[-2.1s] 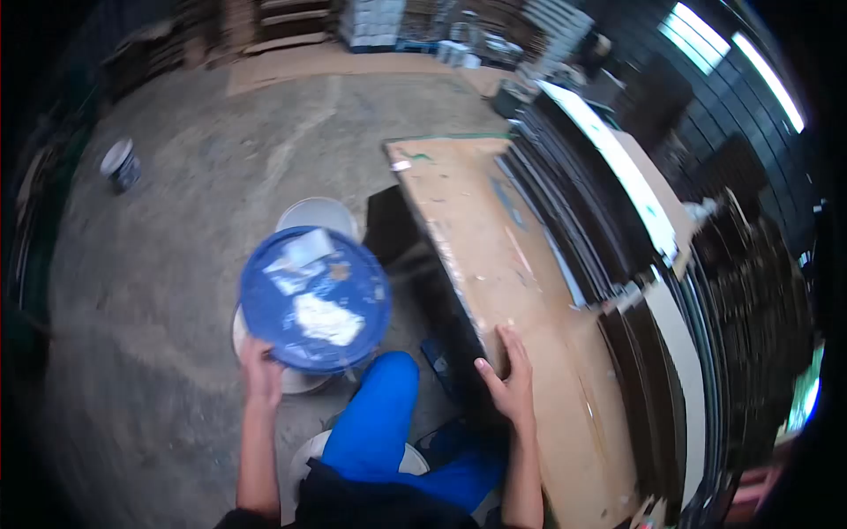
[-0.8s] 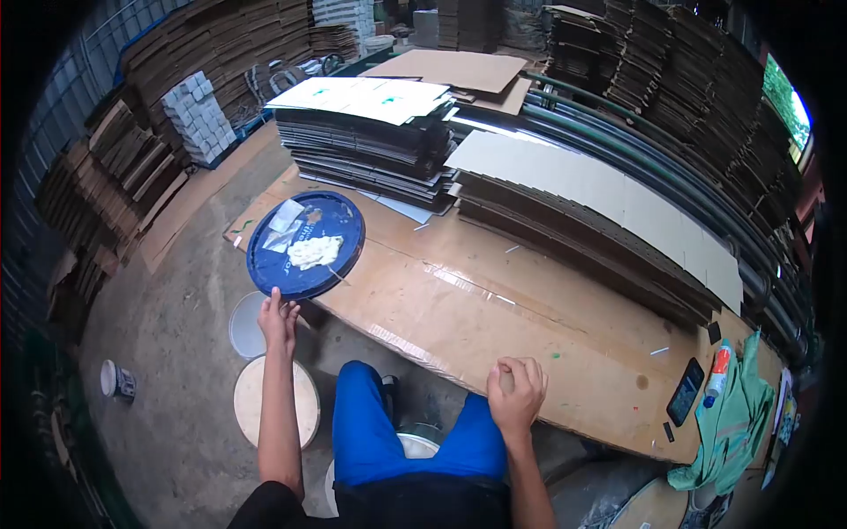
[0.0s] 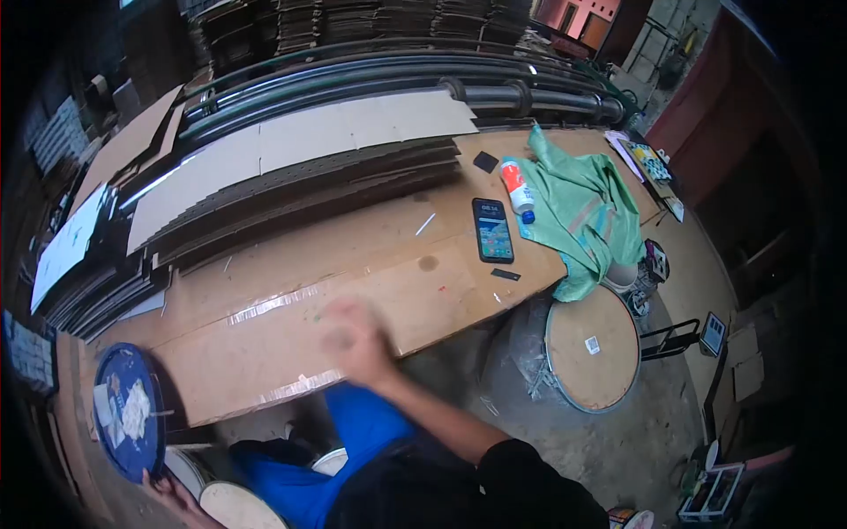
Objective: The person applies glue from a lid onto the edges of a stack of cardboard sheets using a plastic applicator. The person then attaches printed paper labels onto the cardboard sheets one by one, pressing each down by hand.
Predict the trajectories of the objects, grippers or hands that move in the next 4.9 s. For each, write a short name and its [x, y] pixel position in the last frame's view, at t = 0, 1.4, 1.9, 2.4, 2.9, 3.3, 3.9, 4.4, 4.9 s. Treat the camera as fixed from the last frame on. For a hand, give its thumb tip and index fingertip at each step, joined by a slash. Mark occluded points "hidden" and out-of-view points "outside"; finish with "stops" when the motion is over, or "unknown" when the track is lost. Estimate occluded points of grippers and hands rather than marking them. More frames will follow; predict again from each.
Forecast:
blue plastic lid with glue: [130, 411] [216, 394] [169, 389] [168, 394] [167, 386] [164, 386] [165, 381] stops
round drum stool with pale top: [333, 464] [333, 464] [378, 429] [361, 443] hidden hidden hidden [340, 402] [340, 402]
left hand: [146, 476]/[150, 474] [228, 477]/[218, 458] [182, 444]/[180, 436] [190, 458]/[193, 451] [185, 440]/[195, 438] [186, 434]/[198, 439] [185, 430]/[196, 439] [183, 423]/[191, 437] [182, 427]/[186, 437]
right hand: [327, 337]/[328, 316] [569, 221]/[569, 221] [370, 432]/[356, 425] [353, 441]/[346, 426] [400, 466]/[384, 464] [444, 368]/[424, 379] [394, 381]/[383, 373] [347, 497]/[318, 489] [406, 413]/[339, 354]

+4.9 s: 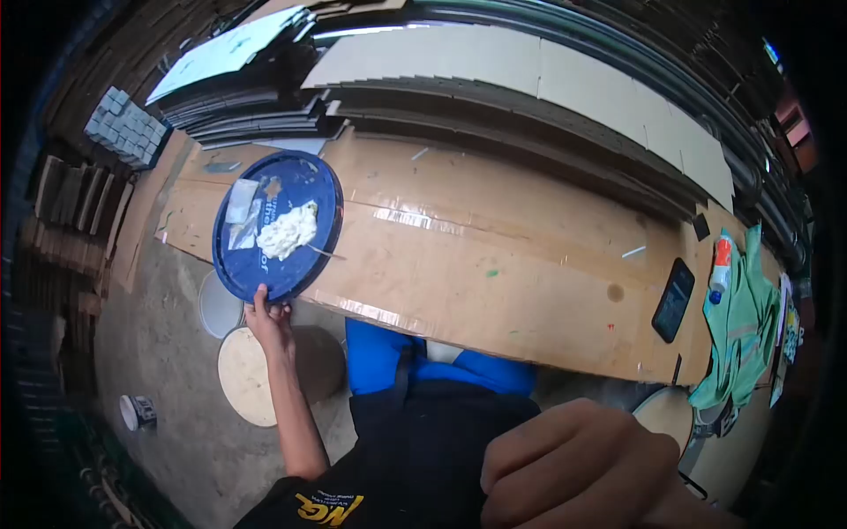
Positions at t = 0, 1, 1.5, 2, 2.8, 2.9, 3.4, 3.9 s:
blue plastic lid with glue: [278, 227] [392, 253] [716, 373] [704, 358] [705, 324] stops
black smartphone: [672, 300] [674, 292] [656, 289] stops
translucent plastic glue applicator: [241, 201] [241, 201] [241, 201] [241, 201] [241, 201] [241, 201] [717, 296] [733, 317]
left hand: [261, 283]/[259, 294] [275, 311]/[275, 282] [699, 363]/[693, 338] [695, 361]/[684, 348] [560, 318]/[570, 290] [534, 293]/[538, 271] [491, 265]/[495, 254] [493, 263]/[496, 251]
right hand: outside/[661, 522] [658, 303]/[694, 301] [669, 384]/[691, 360] [689, 440]/[687, 416] [695, 399]/[684, 406] [722, 386]/[714, 394] [720, 288]/[719, 274] [748, 317]/[751, 310]

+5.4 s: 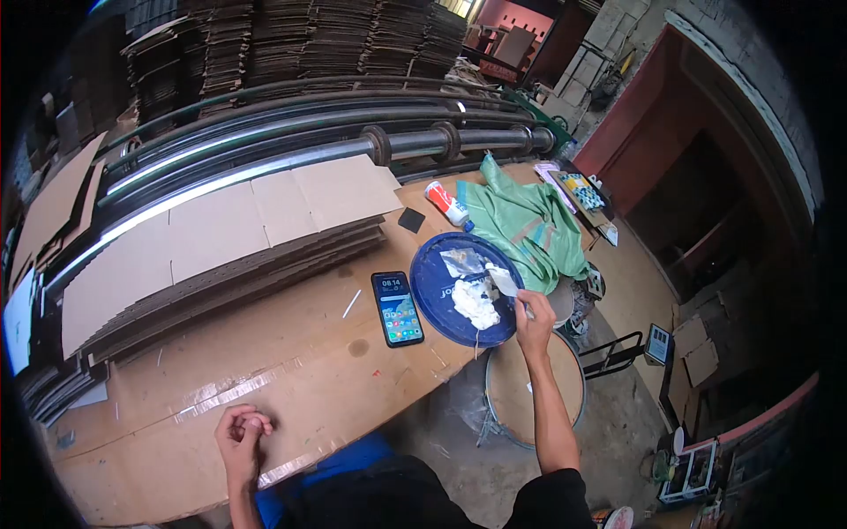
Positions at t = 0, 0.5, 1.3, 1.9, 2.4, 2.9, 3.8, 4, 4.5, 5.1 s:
translucent plastic glue applicator: [503, 280] [416, 335] [69, 343] [95, 245] [120, 251] [130, 261] [99, 289] [93, 292] [73, 268] [123, 263]
left hand: [256, 417]/[253, 408] [331, 408]/[333, 393] [61, 392]/[67, 389] [74, 264]/[77, 262] [92, 251]/[93, 247] [105, 266]/[106, 269] [81, 297]/[81, 300] [76, 301]/[75, 303] [49, 271]/[52, 273] [99, 259]/[99, 262]
right hand: [520, 301]/[522, 296] [450, 351]/[451, 351] [140, 330]/[129, 313] [158, 226]/[165, 212] [158, 229]/[164, 213] unknown

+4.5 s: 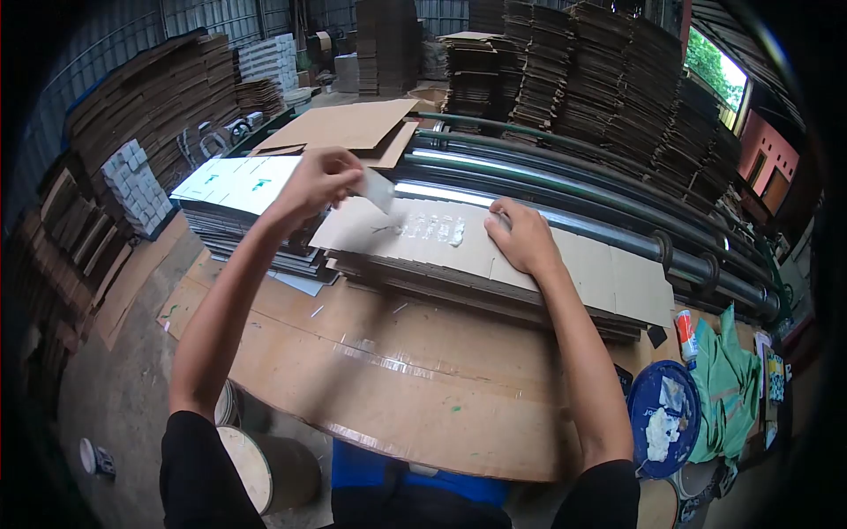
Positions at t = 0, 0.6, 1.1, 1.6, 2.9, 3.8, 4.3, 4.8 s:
translucent plastic glue applicator: [376, 189] [437, 222] [380, 218] [348, 200] [368, 218] [444, 219] [394, 223] [449, 223]
left hand: [360, 175]/[360, 178] [427, 205]/[423, 207] [368, 201]/[364, 202] [340, 187]/[338, 188] [351, 208]/[348, 209] [425, 201]/[422, 205] [378, 212]/[375, 213] [435, 205]/[430, 205]

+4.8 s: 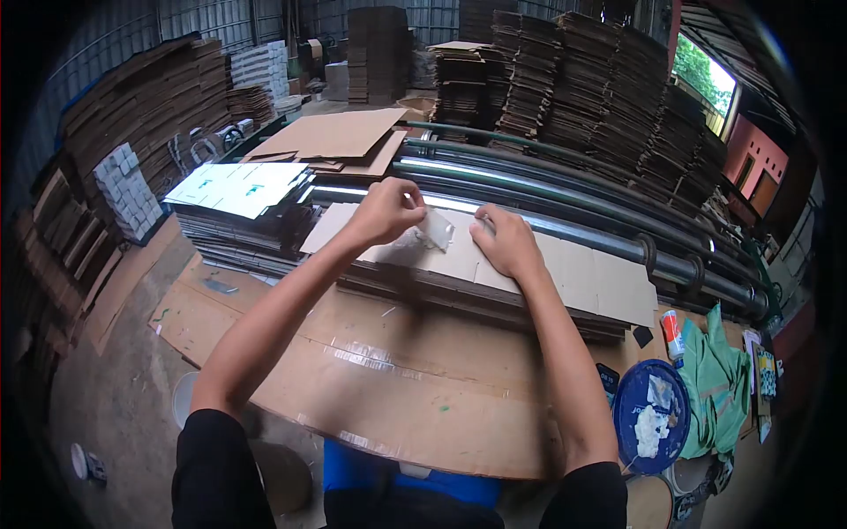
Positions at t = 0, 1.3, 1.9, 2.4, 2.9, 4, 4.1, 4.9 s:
translucent plastic glue applicator: [435, 227] [334, 229] [392, 219] [334, 209] [433, 227] [300, 197] [288, 190] [267, 204]
left hand: [422, 211]/[417, 211] [321, 219]/[317, 223] [380, 203]/[375, 203] [323, 197]/[321, 197] [423, 207]/[419, 213] [287, 183]/[285, 186] [274, 175]/[273, 178] [251, 190]/[253, 194]
right hand: [476, 226]/[482, 216] [476, 227]/[482, 217] [476, 226]/[482, 217] [475, 226]/[482, 217] [475, 226]/[481, 216] [477, 225]/[484, 222] [478, 216]/[485, 214] [340, 240]/[317, 255]

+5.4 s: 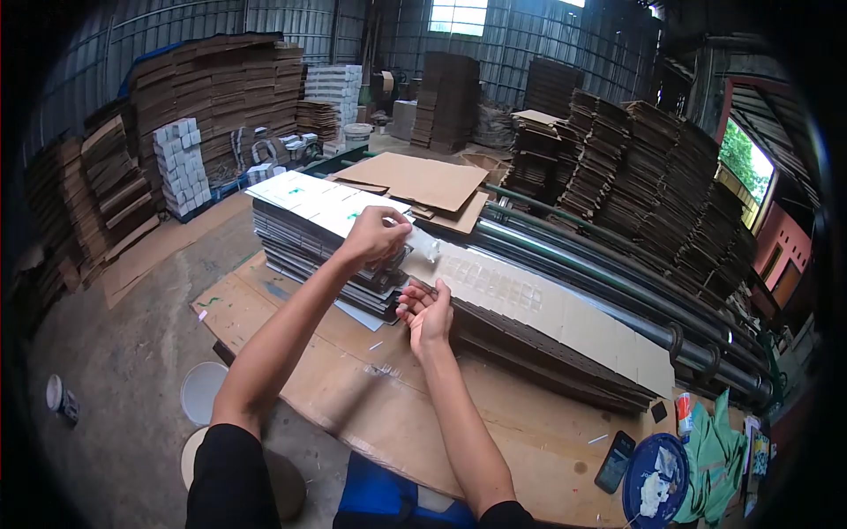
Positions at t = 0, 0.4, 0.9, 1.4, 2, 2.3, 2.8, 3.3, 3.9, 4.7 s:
translucent plastic glue applicator: [422, 243] [420, 250] [431, 234] [408, 241] [396, 220] [409, 241] [419, 243] [419, 235] [404, 240] [407, 239]
left hand: [410, 227]/[407, 231] [407, 238]/[403, 240] [421, 213]/[416, 217] [398, 225]/[396, 222] [384, 206]/[381, 211] [400, 220]/[395, 224] [405, 225]/[401, 230] [407, 217]/[403, 220] [392, 226]/[388, 230] [399, 219]/[394, 223]

